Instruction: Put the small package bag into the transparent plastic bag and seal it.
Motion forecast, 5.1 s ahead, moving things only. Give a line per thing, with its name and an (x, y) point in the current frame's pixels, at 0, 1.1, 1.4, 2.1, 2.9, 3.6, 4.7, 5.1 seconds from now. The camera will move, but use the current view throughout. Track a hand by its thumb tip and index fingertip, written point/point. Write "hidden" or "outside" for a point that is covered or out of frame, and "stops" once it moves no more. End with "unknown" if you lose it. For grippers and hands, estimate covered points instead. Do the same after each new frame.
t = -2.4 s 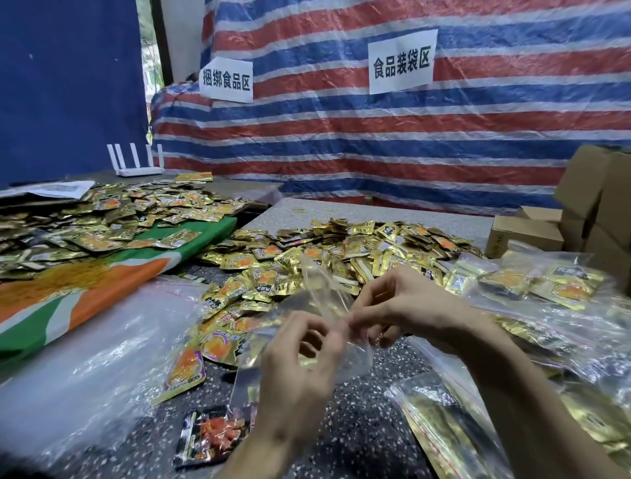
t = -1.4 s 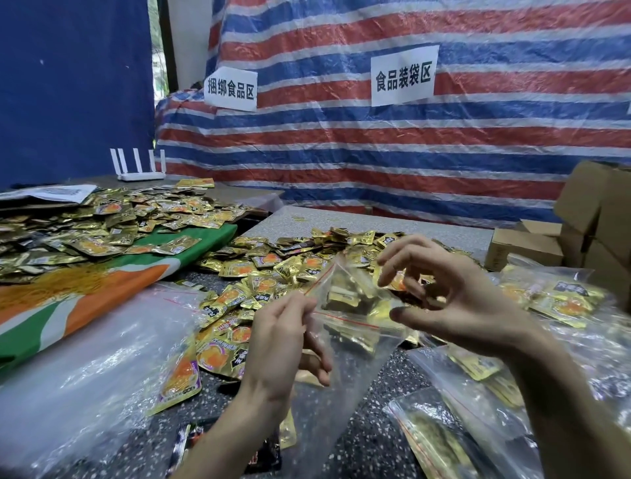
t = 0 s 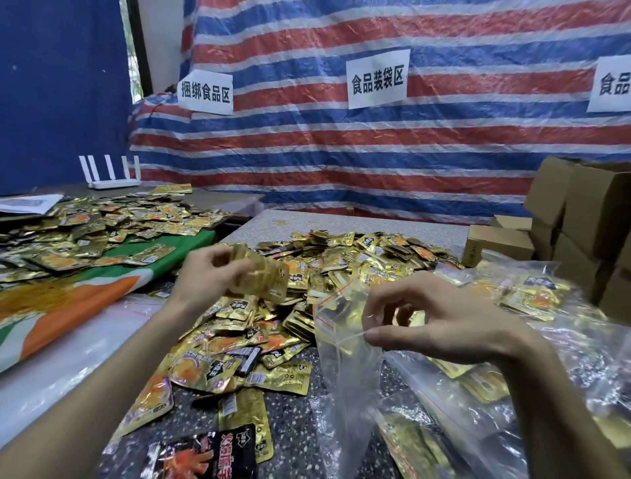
transparent zip bag: (347, 375) (347, 358) (369, 379) (362, 373) (352, 371) (343, 372) (327, 352) (329, 349)
bundle of gold snack packets: (258, 275) (345, 368) (370, 420) (358, 403) (351, 408) (337, 395) (343, 395) (349, 391)
bundle of gold snack packets: hidden hidden hidden hidden (268, 229) (354, 345) (303, 381) (308, 378)
left hand: (250, 264)/(251, 262) (339, 270)/(334, 264) (314, 244)/(314, 250) (340, 326)/(342, 320) (227, 220)/(253, 226) (347, 258)/(315, 307) (282, 298)/(292, 281) (268, 290)/(266, 262)
right hand: (359, 336)/(367, 341) (379, 310)/(385, 313) (387, 310)/(388, 311) (383, 309)/(387, 312) (368, 318)/(373, 322) (350, 298)/(347, 297) (389, 312)/(387, 312) (405, 308)/(394, 290)

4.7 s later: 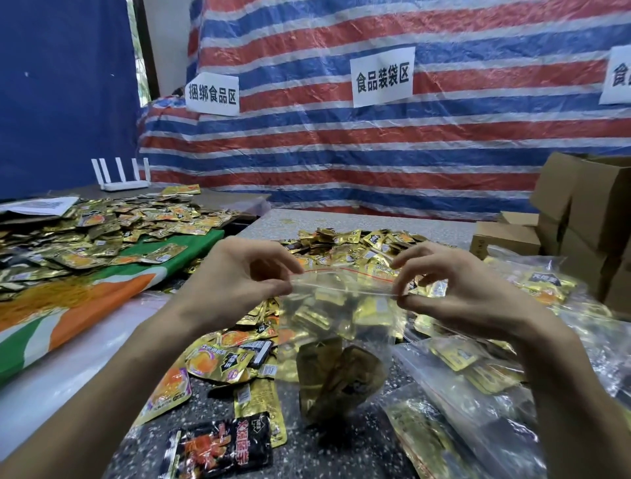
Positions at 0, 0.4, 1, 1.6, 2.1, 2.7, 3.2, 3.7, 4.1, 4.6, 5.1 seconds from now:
transparent zip bag: (337, 341) (340, 337) (335, 344) (318, 368) (321, 378) (325, 384) (324, 380) (326, 392) (325, 420) (318, 424) (318, 411)
bundle of gold snack packets: (353, 380) (359, 376) (360, 383) (350, 396) (349, 409) (349, 429) (338, 427) (342, 436) (334, 457) (330, 458) (327, 453)
bundle of gold snack packets: (315, 367) (320, 364) (319, 372) (311, 384) (310, 392) (302, 406) (293, 401) (297, 407) (300, 415) (297, 415) (292, 411)
left hand: (294, 291)/(303, 275) (282, 283)/(279, 257) (303, 294)/(287, 272) (310, 303)/(300, 285) (314, 309)/(324, 314) (284, 296)/(297, 302) (271, 295)/(285, 301) (276, 311)/(291, 313) (305, 320)/(316, 317) (310, 322)/(315, 322) (286, 309)/(296, 312)
right hand: (396, 303)/(394, 303) (411, 299)/(401, 282) (352, 296)/(351, 247) (310, 306)/(314, 307) (306, 312)/(317, 311) (363, 323)/(371, 326) (413, 334)/(414, 338) (413, 346)/(418, 346) (300, 317)/(311, 314) (309, 318)/(313, 319) (334, 330)/(340, 333)

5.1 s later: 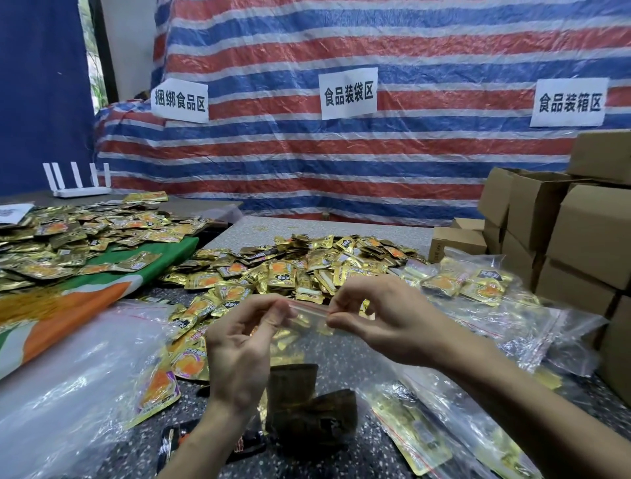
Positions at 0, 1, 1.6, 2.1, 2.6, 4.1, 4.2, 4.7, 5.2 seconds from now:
transparent zip bag: (320, 375) (318, 369) (335, 347) (459, 246) (473, 275) stops
bundle of gold snack packets: (323, 418) (322, 416) (341, 396) hidden hidden hidden hidden hidden hidden
bundle of gold snack packets: (292, 387) (286, 383) (327, 355) hidden hidden hidden hidden hidden hidden
transparent zip bag: hidden hidden hidden hidden hidden (240, 318) (277, 326) (319, 345) (320, 353)
left hand: (282, 302)/(292, 303) (263, 296)/(273, 294) (319, 294)/(315, 265) (343, 350)/(347, 330) (334, 341)/(336, 330) (280, 322)/(282, 312) (323, 335)/(324, 328) (319, 345)/(328, 357) (304, 345)/(301, 364)
right hand: (324, 317)/(329, 320) (394, 334)/(402, 340) (344, 324)/(345, 340) (465, 262)/(468, 262) (333, 306)/(339, 294) (342, 321)/(334, 341) (353, 314)/(341, 341) (326, 353)/(326, 360) (351, 344)/(345, 309)

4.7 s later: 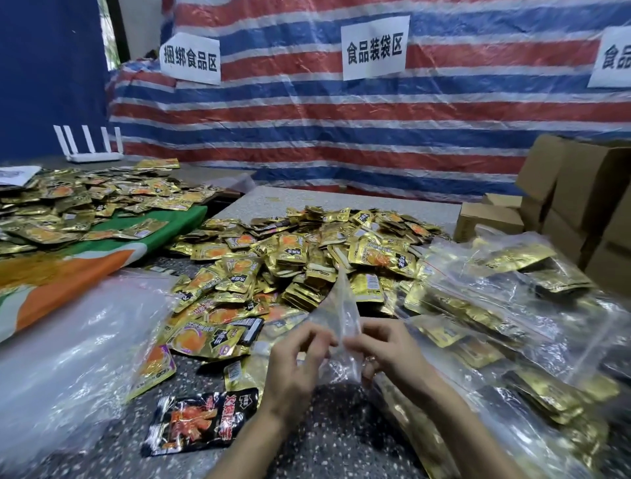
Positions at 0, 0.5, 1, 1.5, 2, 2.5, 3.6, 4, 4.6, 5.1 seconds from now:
transparent zip bag: (330, 331) (331, 340) (320, 346) (355, 343) (349, 346) (330, 354) (348, 316) (350, 321) (353, 329) (340, 347)
bundle of gold snack packets: (385, 257) (385, 257) (385, 257) (385, 257) (377, 242) (346, 266) (334, 345) (340, 352) (351, 362) (345, 369)
bundle of gold snack packets: hidden hidden hidden hidden hidden hidden hidden hidden (354, 247) (361, 234)
left hand: (330, 332)/(340, 345) (313, 330)/(309, 350) (277, 294)/(289, 320) (364, 269)/(378, 238) (355, 235)/(358, 230) (338, 234)/(319, 243) (341, 209)/(335, 207) unknown
right hand: (337, 340)/(337, 347) (367, 332)/(362, 291) (368, 339)/(358, 341) (390, 330)/(389, 337) (378, 329)/(373, 327) (349, 339)/(350, 338) (363, 319)/(363, 319) unknown

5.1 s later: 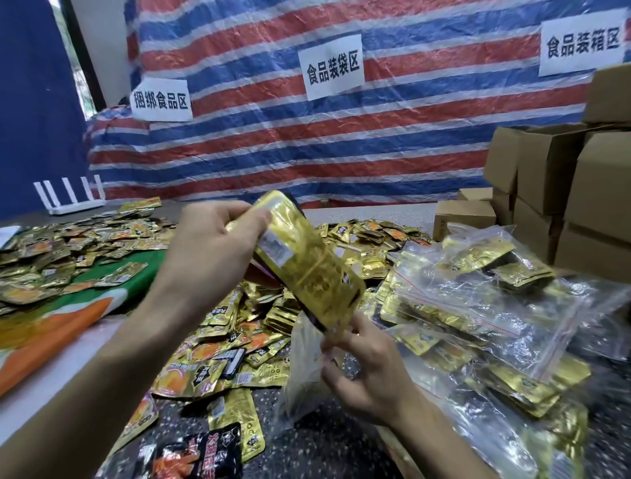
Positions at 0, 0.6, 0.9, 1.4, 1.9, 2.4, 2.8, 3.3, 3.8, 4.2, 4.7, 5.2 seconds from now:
transparent zip bag: (306, 370) (304, 370) (300, 367) (305, 349) (283, 358) (267, 370) (276, 363) (260, 385) (258, 398) (264, 392) (267, 381) (276, 383)
bundle of gold snack packets: (308, 393) (301, 390) (293, 387) (294, 384) (289, 392) (278, 409) (285, 399) (284, 412) (282, 421) (284, 420) (277, 414) (274, 414)
bundle of gold snack packets: (304, 259) (325, 289) (332, 293) (312, 361) (312, 374) (318, 377) (328, 371) (321, 381) (322, 386) (326, 381) (323, 385) (323, 388)
left hand: (269, 208)/(282, 236) (320, 245)/(304, 271) (326, 270)/(317, 282) (311, 344)/(303, 335) (250, 316)/(256, 319) (235, 299)/(224, 273) (243, 294)/(229, 281) (266, 295)/(230, 295) (272, 303)/(276, 322) (255, 302)/(262, 317) (235, 301)/(246, 310) (228, 301)/(244, 307)
right hand: (323, 355)/(322, 350) (325, 351)/(322, 345) (324, 348)/(320, 340) (320, 331)/(325, 327) (358, 320)/(352, 315) (369, 306)/(354, 295) (374, 294)/(376, 274) (265, 302)/(275, 298) (266, 312)/(273, 309) (297, 309)/(304, 310) (344, 309)/(345, 311) (378, 319)/(380, 318)

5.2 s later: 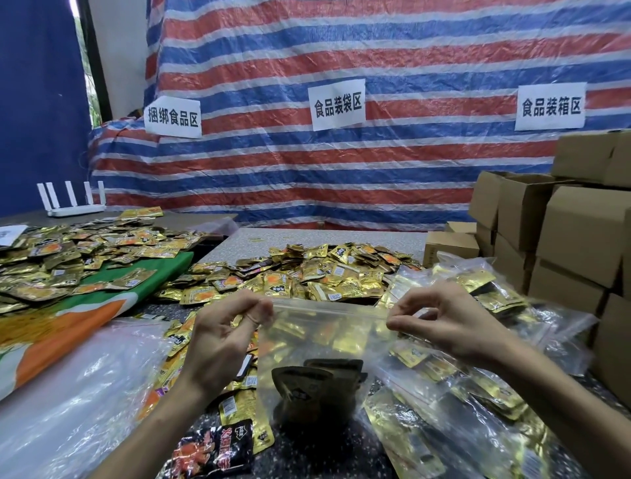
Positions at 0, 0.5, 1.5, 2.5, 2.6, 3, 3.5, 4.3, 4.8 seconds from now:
transparent zip bag: (320, 360) (335, 347) (461, 274) (471, 285) stops
bundle of gold snack packets: (302, 397) (326, 382) hidden hidden hidden hidden hidden hidden hidden
bundle of gold snack packets: (341, 378) (357, 364) hidden hidden hidden hidden hidden hidden hidden
transparent zip bag: hidden hidden hidden hidden hidden (127, 359) (269, 318) (295, 357) (291, 363)
left hand: (267, 302)/(277, 309) (324, 279)/(331, 291) (366, 317)/(373, 303) (241, 345)/(247, 336) (199, 338)/(203, 324) (139, 366)/(135, 375) (308, 326)/(300, 330) (290, 332)/(292, 350) (279, 333)/(283, 347)
right hand: (387, 324)/(387, 325) (354, 385)/(357, 309) (454, 288)/(474, 269) (309, 354)/(307, 345) (311, 354)/(309, 344) (311, 353)/(308, 346) (342, 316)/(333, 331) (324, 351)/(331, 359) (328, 297)/(335, 304)

